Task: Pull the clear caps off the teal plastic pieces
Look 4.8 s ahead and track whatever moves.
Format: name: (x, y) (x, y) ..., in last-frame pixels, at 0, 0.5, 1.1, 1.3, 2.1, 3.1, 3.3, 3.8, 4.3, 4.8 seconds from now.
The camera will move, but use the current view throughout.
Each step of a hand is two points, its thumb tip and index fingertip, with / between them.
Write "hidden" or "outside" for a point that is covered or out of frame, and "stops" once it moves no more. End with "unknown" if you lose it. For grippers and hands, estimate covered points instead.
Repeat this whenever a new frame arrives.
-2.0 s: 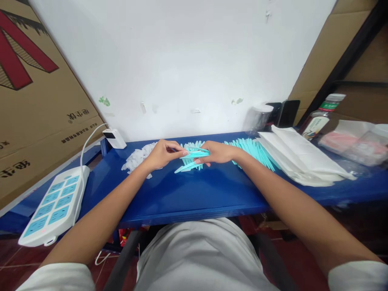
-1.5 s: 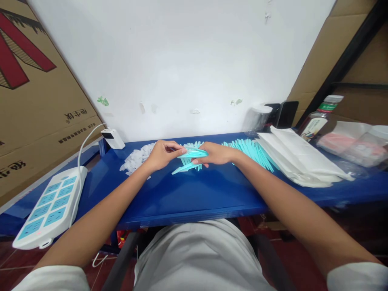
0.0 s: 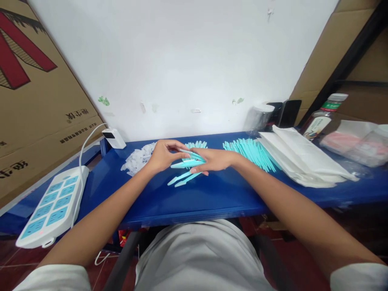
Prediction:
bunch of teal plastic pieces: (190, 167) (191, 162) (192, 162) (192, 162) (193, 157) (192, 156) (192, 153) (195, 136) (178, 148) (181, 152)
small clear plastic cap: hidden hidden (162, 153) (167, 146) (184, 150) hidden hidden hidden hidden hidden
left hand: (192, 156)/(187, 151) (166, 154)/(162, 152) (167, 159)/(161, 158) (173, 146)/(169, 146) (187, 151)/(185, 150) (194, 153)/(194, 148) (191, 148)/(191, 140) (183, 139)/(188, 140) (195, 151)/(196, 152) (196, 152)/(196, 156)
right hand: (192, 174)/(187, 162) (194, 169)/(187, 152) (195, 170)/(189, 157) (195, 169)/(189, 156) (195, 164)/(192, 154) (189, 164)/(186, 144) (190, 160)/(185, 142) (190, 138)/(195, 148) (174, 162)/(177, 164) (179, 169)/(171, 159)

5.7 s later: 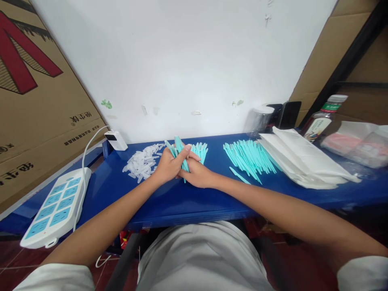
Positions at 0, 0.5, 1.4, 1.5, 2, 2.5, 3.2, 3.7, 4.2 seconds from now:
bunch of teal plastic pieces: (180, 154) (169, 150) (163, 147) (166, 148) (176, 161) (170, 155) (173, 157) (174, 155) (177, 161)
left hand: (192, 147)/(197, 158) (173, 130)/(174, 144) (178, 134)/(171, 146) (181, 135)/(173, 147) (197, 153)/(186, 162) (183, 138)/(178, 157) (184, 148)/(179, 150) (183, 150)/(179, 149) (181, 150)/(176, 149)
right hand: (174, 173)/(176, 172) (170, 169)/(178, 179) (181, 166)/(186, 167) (176, 175)/(184, 177) (181, 177)/(180, 172) (181, 173)/(183, 167) (199, 148)/(201, 150) (185, 184)/(193, 173) (180, 179)/(183, 174)

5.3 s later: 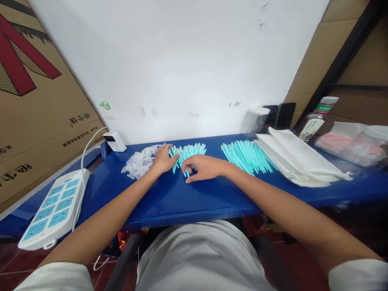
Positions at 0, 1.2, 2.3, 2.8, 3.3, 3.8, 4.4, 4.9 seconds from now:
left hand: (179, 154)/(173, 146) (172, 154)/(172, 144) (179, 157)/(171, 150) (182, 173)/(177, 149) (184, 154)/(176, 140) stops
right hand: (187, 183)/(185, 175) (186, 168)/(185, 171) (208, 140)/(209, 142) (210, 144)/(213, 146) (187, 170)/(187, 164) (184, 176)/(183, 165) (181, 177)/(180, 167) (180, 175)/(180, 168)

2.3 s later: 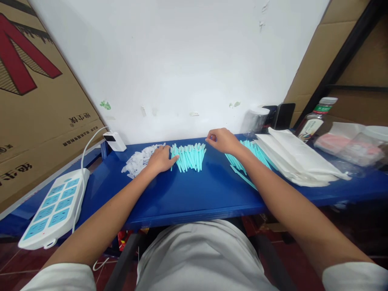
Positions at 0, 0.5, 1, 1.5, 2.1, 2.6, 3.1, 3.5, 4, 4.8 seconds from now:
left hand: (179, 157)/(171, 150) (182, 173)/(177, 149) (184, 153)/(176, 140) (185, 155)/(177, 141) (185, 156)/(178, 141) (184, 154)/(179, 140) stops
right hand: (208, 140)/(209, 142) (210, 144)/(213, 146) (187, 169)/(187, 163) (184, 176)/(183, 165) (180, 177)/(180, 167) (180, 174)/(180, 168) (184, 173)/(182, 167) (182, 174)/(179, 166) stops

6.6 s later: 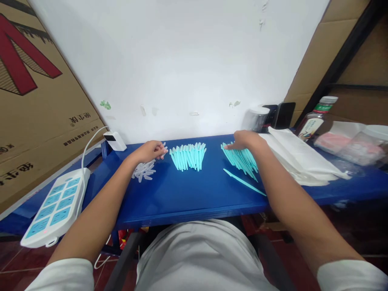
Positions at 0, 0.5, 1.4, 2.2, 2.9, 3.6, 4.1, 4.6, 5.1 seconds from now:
single teal plastic piece: (244, 182) (243, 181) (231, 133) hidden hidden hidden hidden hidden hidden
bunch of teal plastic pieces: hidden hidden hidden (229, 149) (224, 132) (215, 141) (211, 141) (215, 142) (212, 137)
left hand: (170, 153)/(163, 156) (178, 145)/(178, 147) (184, 161)/(181, 159) (187, 164)/(179, 165) (185, 155)/(176, 158) stops
right hand: (225, 148)/(236, 144) (236, 176)/(243, 174) (225, 136)/(231, 139) (228, 152)/(233, 151) (219, 127)/(222, 139) (206, 134)/(216, 141) (200, 141)/(214, 144) (208, 139)/(216, 144) (202, 137)/(211, 144)

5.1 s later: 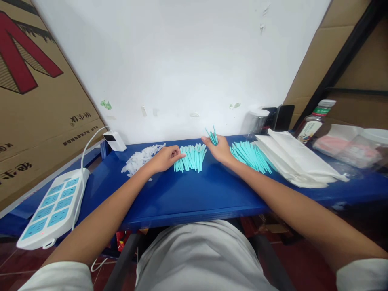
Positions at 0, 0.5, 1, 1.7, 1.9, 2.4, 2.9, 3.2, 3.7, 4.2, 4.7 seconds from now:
bunch of teal plastic pieces: (213, 138) (213, 139) (207, 139) (204, 144) (204, 144) (204, 147) (203, 144) (203, 145) stops
small clear plastic cap: hidden hidden (180, 146) (183, 148) (183, 149) (185, 154) hidden hidden hidden hidden hidden
left hand: (187, 156)/(178, 159) (186, 155)/(179, 157) (182, 147)/(181, 147) (183, 147)/(184, 146) (184, 149)/(184, 150) (187, 154)/(185, 157) (173, 150)/(179, 145) (181, 145)/(181, 143) (181, 143)/(179, 144) (183, 145)/(180, 146) (185, 148)/(183, 149)
right hand: (203, 138)/(212, 146) (204, 140)/(213, 148) (203, 142)/(209, 149) (200, 148)/(204, 156) (200, 149)/(205, 156) (197, 154)/(202, 159) (199, 148)/(204, 157) (199, 150)/(205, 158) (198, 152)/(204, 161) (197, 151)/(197, 157) (196, 154)/(200, 154)

